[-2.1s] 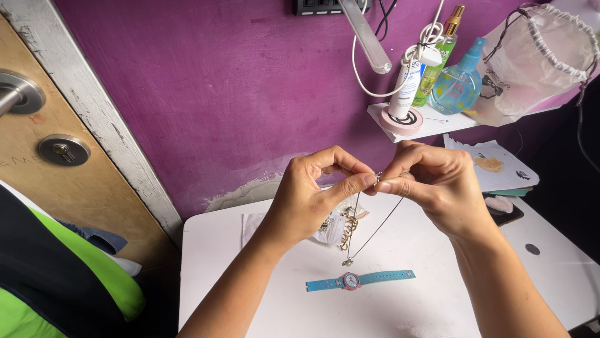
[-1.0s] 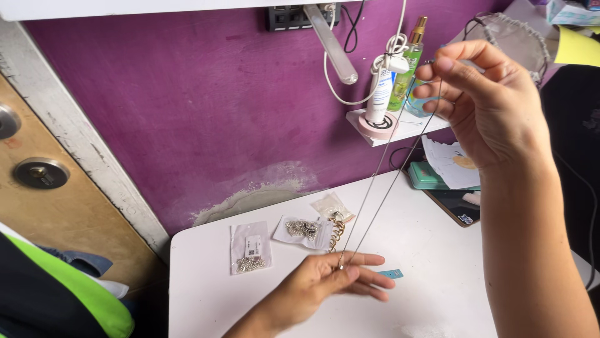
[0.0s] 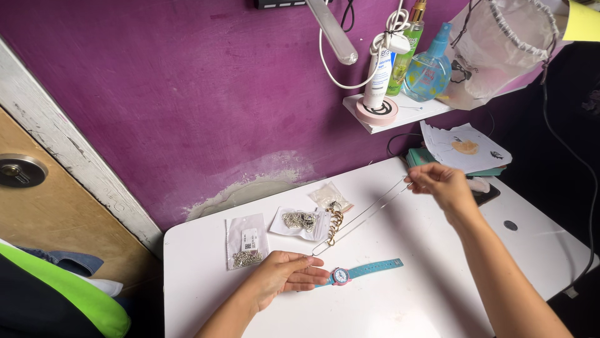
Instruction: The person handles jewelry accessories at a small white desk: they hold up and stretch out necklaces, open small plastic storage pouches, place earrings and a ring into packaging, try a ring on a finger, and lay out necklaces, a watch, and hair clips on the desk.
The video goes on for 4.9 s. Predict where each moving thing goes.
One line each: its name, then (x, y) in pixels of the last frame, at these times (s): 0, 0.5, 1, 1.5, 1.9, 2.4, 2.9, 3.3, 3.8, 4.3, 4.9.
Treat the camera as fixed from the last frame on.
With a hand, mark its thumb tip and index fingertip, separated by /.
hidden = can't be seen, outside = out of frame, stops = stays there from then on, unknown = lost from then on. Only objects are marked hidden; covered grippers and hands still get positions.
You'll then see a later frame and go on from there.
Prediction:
thin necklace with flower pendant: (359, 220) (351, 236) (354, 239) (349, 238) stops
card of gold hoop earrings: (333, 224) (333, 224) (333, 224) (333, 224) (333, 224) (333, 224) (333, 224) (333, 224) (308, 214) (328, 193) (345, 198)
dark silver ring: (334, 207) (334, 207) (334, 207) (334, 207) (334, 205) (334, 203) (345, 227) (347, 233) stops
white zip pouch with clear front: (300, 223) (300, 223) (300, 223) (300, 223) (290, 214) (285, 204) stops
ornate silver head chain with black clips: (299, 221) (299, 221) (299, 221) (299, 221) (291, 216) (284, 204) (278, 204) (286, 208) stops
left hand: (311, 257)/(321, 265) (313, 263)/(310, 283) (312, 268)/(295, 283) (321, 244)/(299, 245) (338, 237)/(324, 219) (321, 230)/(313, 217) (310, 238)/(304, 226) (306, 226)/(293, 211) (288, 226)/(279, 215) (319, 209)/(318, 200) (338, 197)/(338, 198)
right hand: (413, 172)/(409, 174) (404, 205)/(403, 208) (405, 212)/(406, 211) (379, 191)/(378, 186) (341, 205)/(342, 202) (335, 205)/(335, 201) (347, 225)/(343, 220) (345, 221)/(339, 216) (321, 208)/(328, 204) (353, 193)/(352, 197) (362, 202)/(357, 199)

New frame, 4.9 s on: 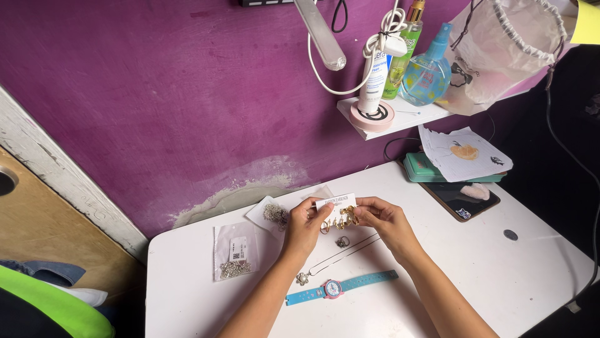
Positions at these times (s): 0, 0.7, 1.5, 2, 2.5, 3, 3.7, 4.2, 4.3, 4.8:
blue and pink wristwatch: (332, 288) (332, 288) (332, 288) (332, 288) (332, 288) (332, 288) (328, 285) (342, 296) stops
card of gold hoop earrings: (337, 212) (343, 204) (349, 214) (348, 242) (349, 245) (350, 253) (410, 231) (407, 248) (408, 252) (412, 253)
left hand: (331, 206)/(332, 207) (343, 209)/(339, 210) (343, 225)/(350, 214) (348, 238)/(344, 230) (341, 240)/(334, 233) (340, 244)/(336, 238) (338, 286)/(338, 274) (345, 316)/(343, 297) (346, 319)/(344, 299) (340, 316)/(341, 298)
right hand: (356, 212)/(352, 207) (357, 216)/(360, 198) (356, 225)/(361, 211) (362, 249)/(363, 229) (364, 243)/(356, 227) (357, 246)/(350, 229) (426, 232)/(432, 222) (415, 259)/(421, 249) (413, 263)/(417, 260) (426, 255)/(425, 268)

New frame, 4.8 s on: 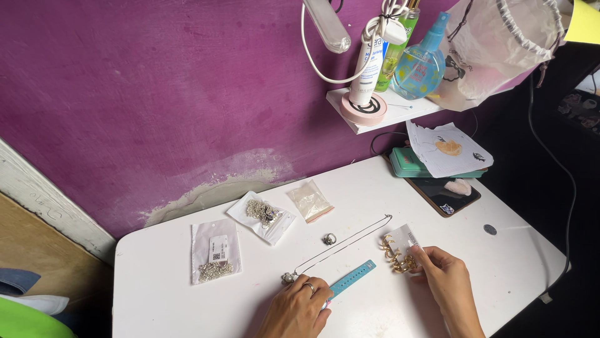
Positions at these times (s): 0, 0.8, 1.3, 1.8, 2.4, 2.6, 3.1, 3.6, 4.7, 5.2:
blue and pink wristwatch: (329, 295) (322, 294) (304, 300) stops
card of gold hoop earrings: (399, 251) (385, 259) (374, 261) stops
white zip pouch with clear front: (261, 217) (261, 217) (261, 217) (244, 210) (247, 209) (249, 207) (273, 211) (280, 224) (268, 209) (269, 218)
ornate silver head chain with black clips: (262, 212) (262, 212) (262, 212) (250, 210) (253, 209) (255, 208) hidden hidden hidden hidden
left hand: (326, 316)/(326, 297) (320, 314)/(320, 297) (267, 234)/(257, 224) (273, 241)/(262, 229) (272, 242)/(265, 232) (269, 233)/(267, 231) (275, 221)/(269, 216) (278, 221)/(277, 226) (278, 220)/(273, 227) (282, 227)/(273, 230)
right hand: (412, 251)/(409, 264) (394, 258)/(403, 259) (301, 226)/(298, 219) (282, 231)/(278, 226) (279, 234)/(271, 227) (283, 232)/(273, 225) (286, 218)/(287, 211) (285, 229)/(294, 219) (284, 225)/(292, 221) (291, 221)/(301, 218)

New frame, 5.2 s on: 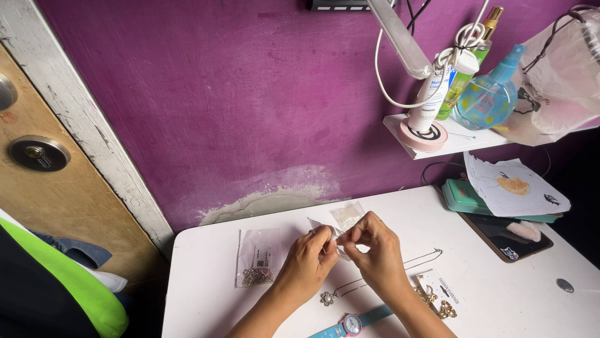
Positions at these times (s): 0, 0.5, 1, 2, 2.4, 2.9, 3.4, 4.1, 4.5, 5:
white zip pouch with clear front: (326, 233) (324, 224) (342, 217) (329, 211) (337, 223) (332, 228) (333, 244) (325, 246) (318, 245) (316, 252)
ornate silver head chain with black clips: hidden hidden hidden (371, 213) (375, 216) (371, 218) (349, 236) (349, 236) (380, 213) (363, 216)
left hand: (337, 245)/(327, 246) (336, 242)/(329, 246) (320, 219)/(318, 206) (297, 215)/(298, 209) (299, 212)/(305, 206) (308, 217)/(311, 210) (351, 257)/(333, 207) (340, 251)/(328, 222) (331, 261)/(311, 214) (379, 211)/(374, 204)
right hand: (345, 241)/(356, 239) (342, 247)/(341, 238) (363, 233)/(356, 219) (382, 214)/(375, 216) (387, 213)/(382, 217) (380, 216)/(378, 218) (357, 237)/(358, 237) (361, 233)/(362, 234) (402, 206)/(397, 208) (385, 179)/(380, 181)

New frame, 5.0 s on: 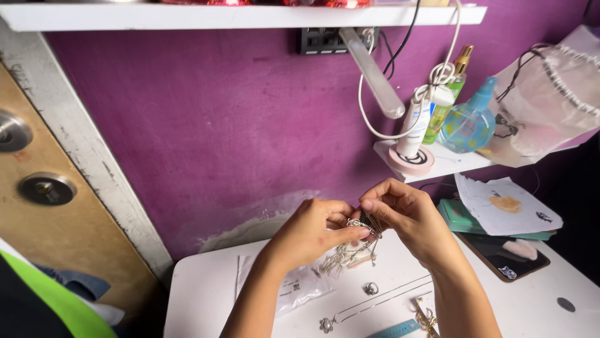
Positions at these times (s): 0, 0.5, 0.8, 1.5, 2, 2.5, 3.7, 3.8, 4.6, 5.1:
ornate silver head chain with black clips: (352, 239) (337, 248) (337, 244) (320, 230) (306, 210) (323, 228) (369, 214) (362, 210) (369, 204) (382, 211)
left hand: (366, 234)/(362, 228) (344, 233)/(341, 229) (318, 193)/(331, 192) (303, 159)/(322, 148) (284, 161)/(305, 138) (279, 165)/(294, 153) (364, 202)/(364, 201) (359, 193)/(359, 194) (316, 209)/(319, 200) (305, 217)/(317, 201)
right hand: (370, 203)/(366, 205) (399, 223)/(387, 220) (453, 204)/(444, 198) (372, 227)/(371, 222) (348, 234)/(343, 225) (344, 252)/(340, 239) (374, 228)/(368, 210) (368, 238)/(364, 224) (436, 189)/(422, 181) (470, 192)/(470, 163)

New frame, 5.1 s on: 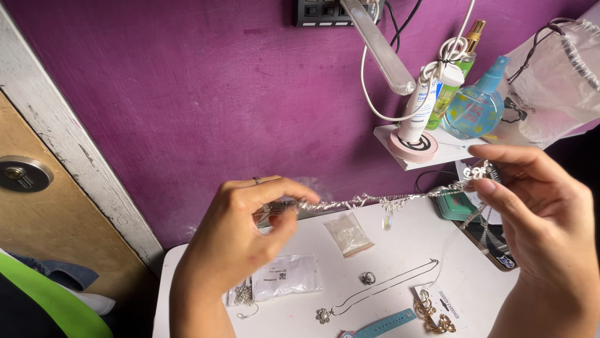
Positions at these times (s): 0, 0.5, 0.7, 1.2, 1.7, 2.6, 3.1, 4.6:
ornate silver head chain with black clips: (386, 204) (407, 182) (400, 180) (388, 188) (371, 184) (386, 187) (410, 301) (274, 333)
left hand: (302, 210)/(315, 193) (305, 217)/(332, 172) (313, 203)/(328, 166) (309, 183)/(320, 171) (287, 167)/(306, 163) (294, 177)/(317, 168) (324, 307)/(382, 269) outside
right hand: (482, 184)/(483, 152) (505, 162)/(515, 146) (502, 161)/(514, 140) (480, 164)/(482, 151) (486, 167)/(470, 163) (513, 157)/(500, 164) outside/(573, 154) (321, 307)/(320, 317)

